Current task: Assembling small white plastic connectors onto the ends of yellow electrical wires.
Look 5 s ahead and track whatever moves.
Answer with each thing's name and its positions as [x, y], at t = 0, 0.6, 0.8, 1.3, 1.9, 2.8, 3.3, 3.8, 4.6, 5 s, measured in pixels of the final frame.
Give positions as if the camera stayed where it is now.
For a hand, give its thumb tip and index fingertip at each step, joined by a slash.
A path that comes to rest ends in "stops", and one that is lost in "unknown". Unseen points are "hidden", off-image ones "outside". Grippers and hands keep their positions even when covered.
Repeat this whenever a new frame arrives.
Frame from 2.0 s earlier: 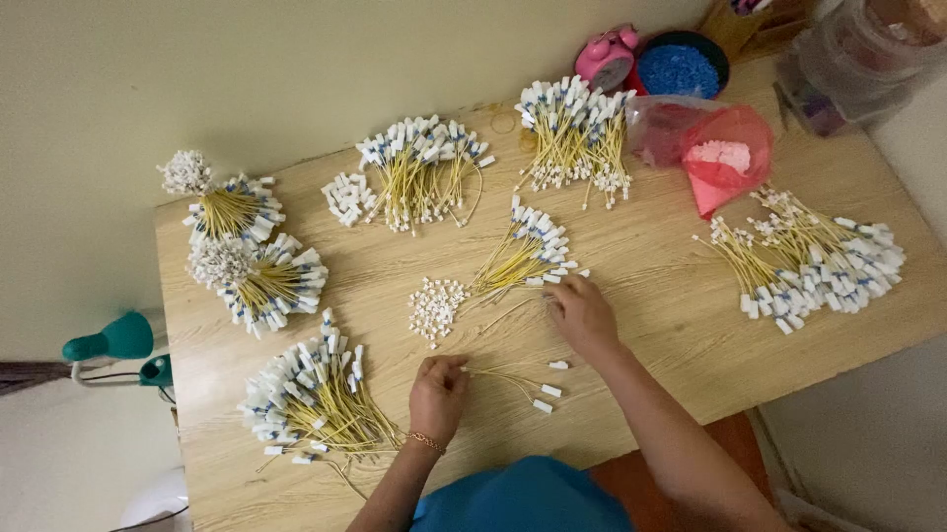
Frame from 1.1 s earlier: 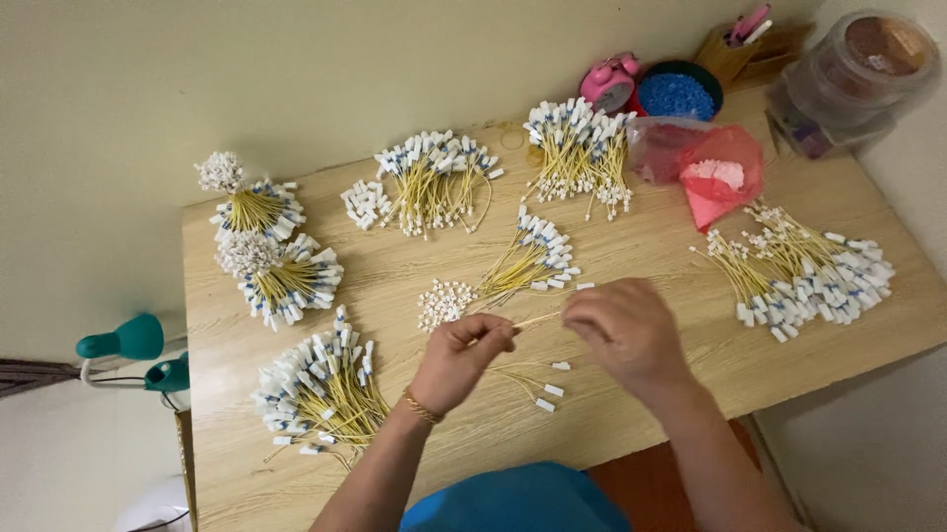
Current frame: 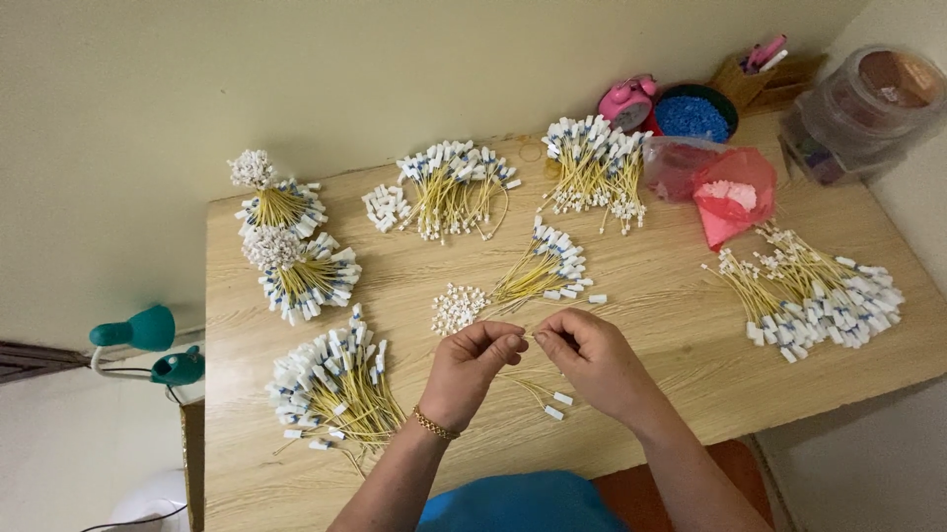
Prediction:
yellow wire with white plug: [531, 332] [525, 345] [526, 354] [533, 367] [521, 349] [537, 356] [534, 355] [531, 354] [520, 354] [532, 356]
small white connector: hidden hidden hidden hidden hidden [523, 356] [522, 356] [522, 353] [496, 357] [486, 359]
left hand: [513, 341]/[522, 336] [512, 342]/[515, 344] [515, 350]/[517, 357] [447, 351]/[441, 347] [489, 347]/[486, 343] [513, 360]/[518, 349] [511, 359]/[517, 349] [510, 359]/[516, 347] [505, 362]/[510, 358] [493, 362]/[493, 351]
right hand: [540, 337]/[542, 339] [536, 346]/[536, 350] [535, 357]/[538, 355] [536, 367]/[541, 376] [528, 349]/[531, 359] [543, 357]/[547, 364] [540, 356]/[544, 362] [538, 354]/[543, 356] [525, 352]/[534, 355] [593, 298]/[593, 287]

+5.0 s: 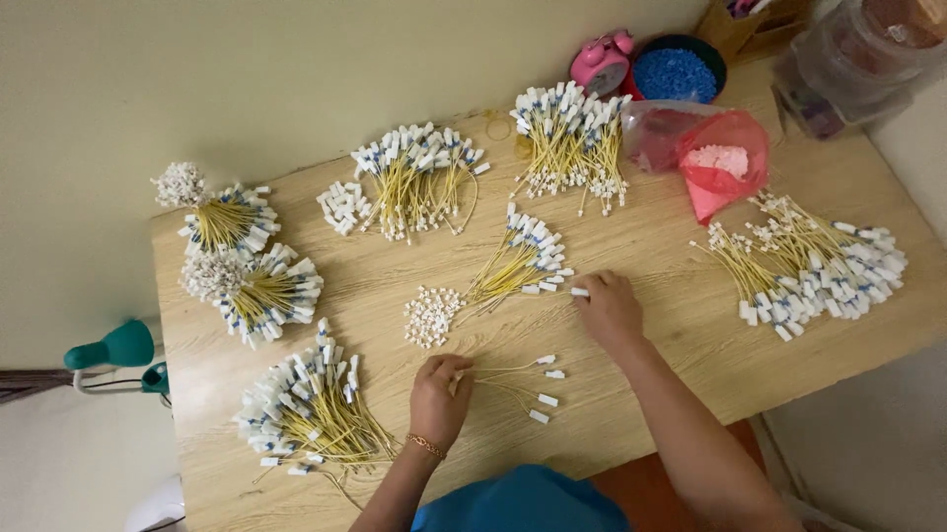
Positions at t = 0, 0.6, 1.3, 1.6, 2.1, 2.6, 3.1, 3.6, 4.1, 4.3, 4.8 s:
yellow wire with white plug: [536, 297] [566, 374] [494, 387] [496, 384] [496, 387] [489, 388] [496, 391] [489, 382] [501, 370] [498, 370] [492, 382]
left hand: [469, 376]/[467, 365] [556, 381]/[556, 375] [481, 393]/[496, 385] [473, 388]/[484, 371] [480, 384]/[491, 380] [478, 384]/[484, 382] [483, 390]/[491, 390] [461, 369]/[467, 365] [440, 341]/[436, 345] [442, 342]/[437, 343] [463, 382]/[466, 377]
right hand: [576, 295]/[577, 282] [580, 380]/[575, 367] [502, 401]/[506, 392] [509, 395]/[511, 394] [508, 391]/[508, 392] [496, 398]/[501, 389] [504, 391]/[507, 393] [508, 384]/[514, 395] [506, 365]/[513, 377] [502, 366]/[510, 378] [500, 381]/[507, 393]

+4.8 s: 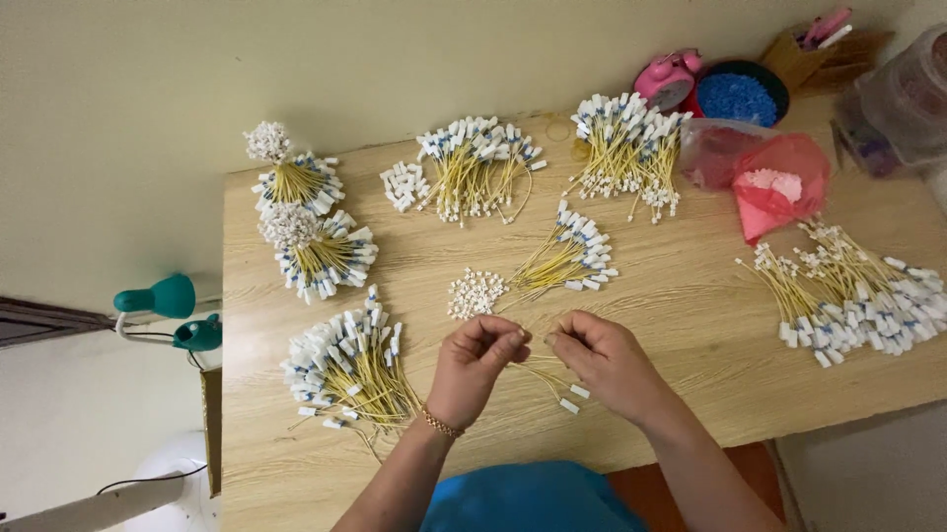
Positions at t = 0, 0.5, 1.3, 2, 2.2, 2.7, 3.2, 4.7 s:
left hand: [514, 338]/[517, 334] [518, 355]/[526, 344] [523, 354]/[531, 348] [524, 351]/[530, 344] [528, 352]/[535, 347] [524, 348]/[529, 343] [498, 354]/[498, 350] [527, 342]/[533, 339]
right hand: [552, 338]/[556, 350] [548, 352]/[547, 363] [550, 354]/[555, 365] [549, 349]/[557, 360] [546, 350]/[556, 362] [546, 347]/[550, 354] [568, 308]/[569, 313] [555, 346]/[562, 323]

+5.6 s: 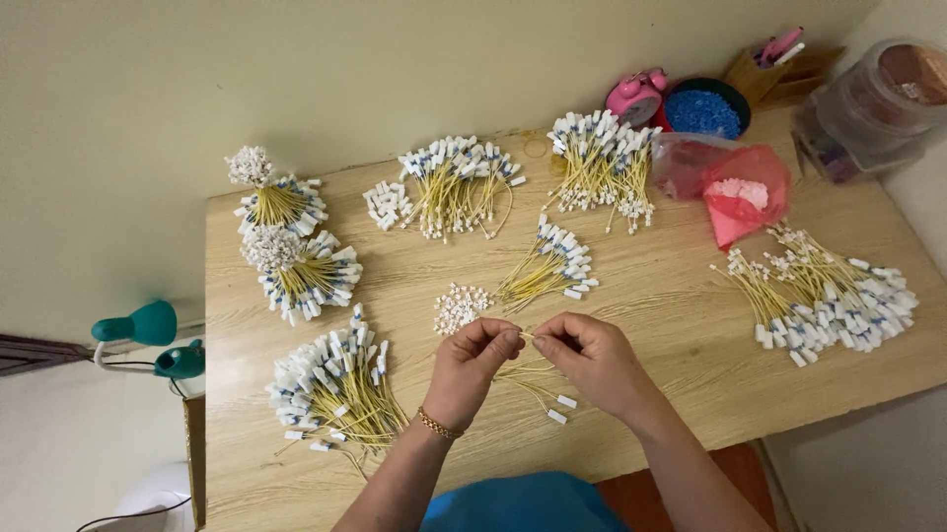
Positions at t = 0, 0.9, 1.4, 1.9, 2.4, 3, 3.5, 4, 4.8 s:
yellow wire with white plug: [527, 335] [526, 358] [526, 355] [529, 344] [533, 349] [534, 348] [533, 350] [533, 350] [525, 355]
left hand: [511, 337]/[517, 336] [433, 334]/[428, 329] [439, 330]/[436, 329] [505, 353]/[508, 347] [509, 357]/[513, 349] stops
right hand: [538, 342]/[538, 342] [531, 356]/[535, 364] [530, 355]/[532, 360] [537, 347]/[535, 350] [540, 353]/[542, 360] [540, 350]/[540, 356] [541, 354]/[545, 359] [538, 351]/[544, 357] [530, 352]/[539, 362]

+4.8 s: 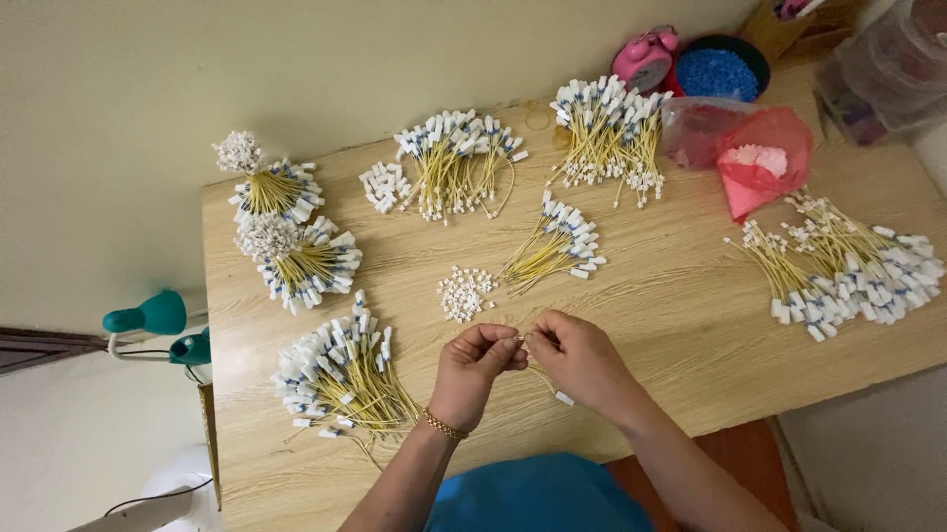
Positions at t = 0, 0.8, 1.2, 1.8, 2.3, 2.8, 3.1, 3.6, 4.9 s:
yellow wire with white plug: [524, 340] [535, 316] [535, 316] [535, 316] hidden hidden hidden hidden hidden
yellow wire with white plug: hidden [540, 273] [550, 275] [576, 307] [528, 324] [528, 323] [525, 321] [519, 322] [556, 315]
left hand: [509, 342]/[514, 336] [491, 350]/[491, 341] [499, 319]/[493, 303] [531, 323]/[533, 316] [520, 331]/[525, 329] [515, 332]/[525, 321] [512, 327]/[518, 320] [505, 322]/[516, 324] [516, 304]/[503, 297]
right hand: [529, 337]/[538, 347] [572, 271]/[582, 262] [581, 274]/[589, 268] [624, 296]/[615, 298] [534, 327]/[539, 318] [540, 324]/[539, 329] [531, 327]/[536, 331] [527, 328]/[538, 321] [562, 318]/[566, 330]

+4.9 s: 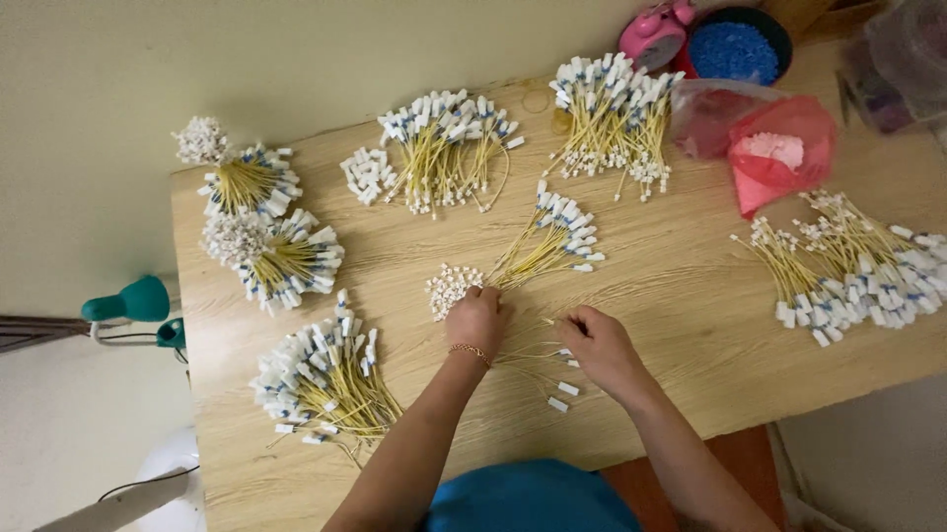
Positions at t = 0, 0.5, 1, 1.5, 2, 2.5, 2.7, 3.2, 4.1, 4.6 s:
yellow wire with white plug: [552, 321] [547, 322] [524, 346] [524, 348] [523, 350] [519, 347] [510, 349] [526, 331] [526, 331] hidden
yellow wire with white plug: hidden hidden hidden hidden hidden hidden hidden [543, 279] [551, 337] [518, 343]
left hand: [511, 304]/[498, 296] [509, 312]/[511, 307] [497, 345]/[511, 335] [499, 348]/[513, 338] [503, 349]/[518, 341] [507, 349]/[518, 342] [497, 352]/[506, 346] [481, 346]/[481, 336] [503, 346]/[508, 347] [484, 336]/[503, 335]
right hand: [558, 323]/[562, 336] [555, 324]/[561, 337] [530, 349]/[534, 355] [529, 355]/[534, 359] [528, 359]/[538, 358] [520, 352]/[528, 359] [517, 347]/[527, 359] [575, 281]/[584, 270] [595, 347]/[599, 328] [530, 354]/[533, 349]

